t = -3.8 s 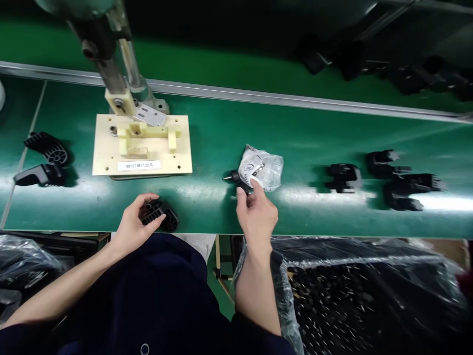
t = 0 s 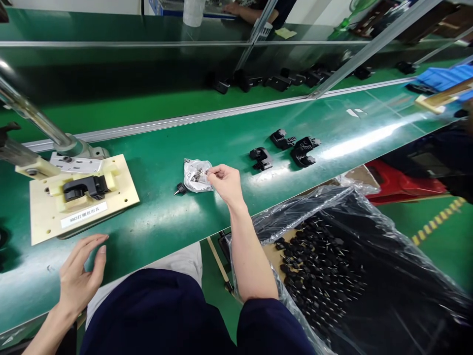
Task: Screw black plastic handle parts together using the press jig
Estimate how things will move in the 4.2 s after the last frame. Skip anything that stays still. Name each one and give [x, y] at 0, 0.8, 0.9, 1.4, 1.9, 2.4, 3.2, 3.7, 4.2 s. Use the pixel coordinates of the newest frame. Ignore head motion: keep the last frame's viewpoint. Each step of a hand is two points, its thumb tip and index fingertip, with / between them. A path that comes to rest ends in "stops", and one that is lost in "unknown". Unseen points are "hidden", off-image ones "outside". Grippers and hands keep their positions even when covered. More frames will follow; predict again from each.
small metal fastener: hidden hidden hidden [145, 225] [126, 227] [117, 229] [53, 171] stops
left hand: [104, 246]/[108, 240] [111, 245]/[116, 238] [111, 245]/[116, 239] [136, 234]/[143, 234] [124, 224]/[125, 232] [117, 231]/[118, 234] [46, 171]/[46, 162] [53, 168]/[50, 158] [53, 167]/[48, 161]
right hand: [208, 175]/[207, 175] [201, 171]/[200, 175] [201, 170]/[201, 174] [147, 221]/[152, 225] [128, 224]/[126, 229] [120, 230]/[119, 238] [57, 171]/[60, 173] [55, 172]/[58, 170] [56, 164]/[63, 171]

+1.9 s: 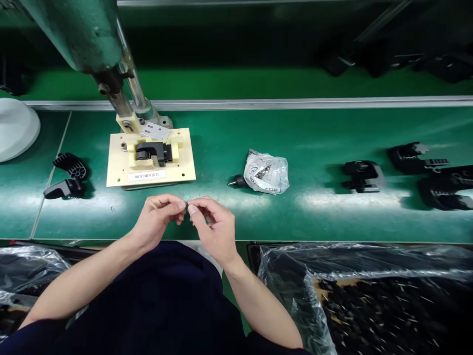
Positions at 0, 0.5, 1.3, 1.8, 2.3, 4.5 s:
small metal fastener: [186, 206] [176, 205] [134, 134] [135, 133] [135, 132] hidden
left hand: [185, 203]/[184, 210] [176, 206]/[175, 210] [130, 133]/[130, 124] [135, 131]/[133, 121] [135, 130]/[131, 123] [124, 202]/[124, 187]
right hand: [190, 204]/[187, 209] [179, 206]/[177, 214] [137, 134]/[136, 137] [136, 135]/[136, 134] [138, 128]/[139, 135] [185, 158]/[167, 119]

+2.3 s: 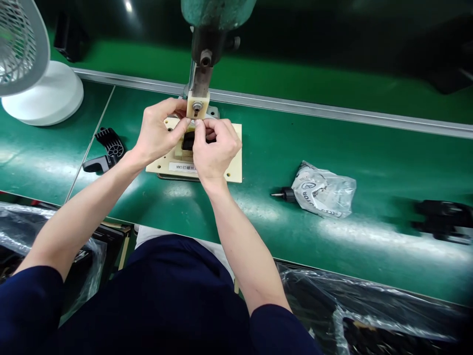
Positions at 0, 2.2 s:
left hand: [196, 119]/[190, 110] [161, 194]/[165, 178]
right hand: [200, 117]/[195, 125] [354, 180]/[307, 115]

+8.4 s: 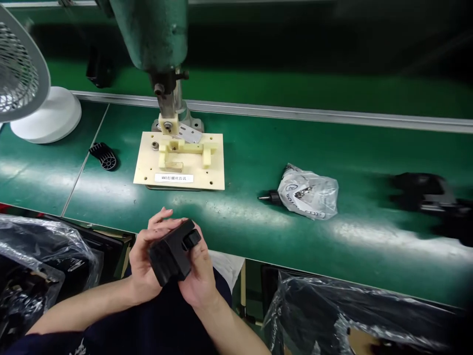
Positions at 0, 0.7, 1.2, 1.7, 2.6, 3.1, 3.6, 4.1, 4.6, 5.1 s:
black plastic handle bracket: [173, 251] [173, 150] [180, 154] [162, 189] [146, 188] [172, 201] [174, 199] [185, 215] [183, 218] [182, 170]
black knob with threaded stud: [192, 239] hidden hidden [175, 155] [205, 200] [172, 241] [181, 236] [175, 232] hidden hidden
left hand: [173, 252]/[168, 235] [156, 243]/[160, 229] [147, 164]/[157, 158] [151, 184]/[152, 177] [139, 187]/[149, 194] [155, 196]/[169, 202] [157, 193]/[172, 202] [168, 212]/[175, 209] [169, 224]/[173, 209] [182, 179]/[183, 160]
right hand: [191, 241]/[179, 223] [171, 158]/[165, 150] [175, 162]/[174, 147] [184, 163]/[181, 157] [208, 185]/[202, 191] [176, 220]/[164, 224] [183, 229]/[178, 223] [180, 226]/[168, 239] [168, 231]/[176, 252] [185, 182]/[179, 156]

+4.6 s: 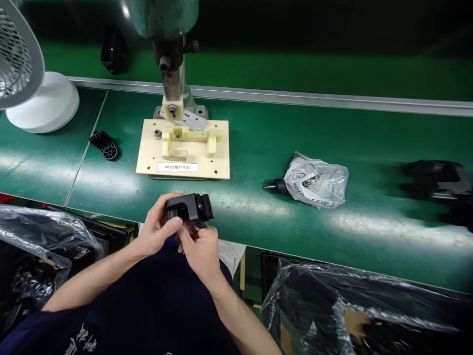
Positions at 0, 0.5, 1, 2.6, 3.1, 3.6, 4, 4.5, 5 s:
black plastic handle bracket: [189, 207] [187, 158] [183, 141] [193, 145] stops
small metal fastener: hidden hidden hidden hidden hidden hidden hidden [254, 209] [206, 198]
left hand: [175, 214]/[178, 199] [189, 167]/[189, 147] [158, 150]/[164, 137] [199, 219]/[212, 217] unknown
right hand: [173, 221]/[182, 241] [192, 170]/[185, 143] [199, 149]/[195, 140] [359, 181]/[352, 186] unknown

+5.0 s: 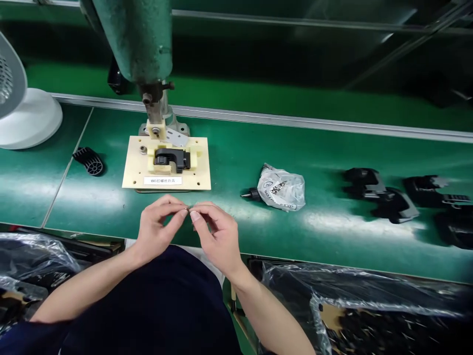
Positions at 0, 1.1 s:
small metal fastener: [188, 208] [153, 141]
left hand: [186, 210]/[191, 211] [147, 140]/[149, 132]
right hand: [194, 210]/[189, 216] [159, 141]/[157, 146]

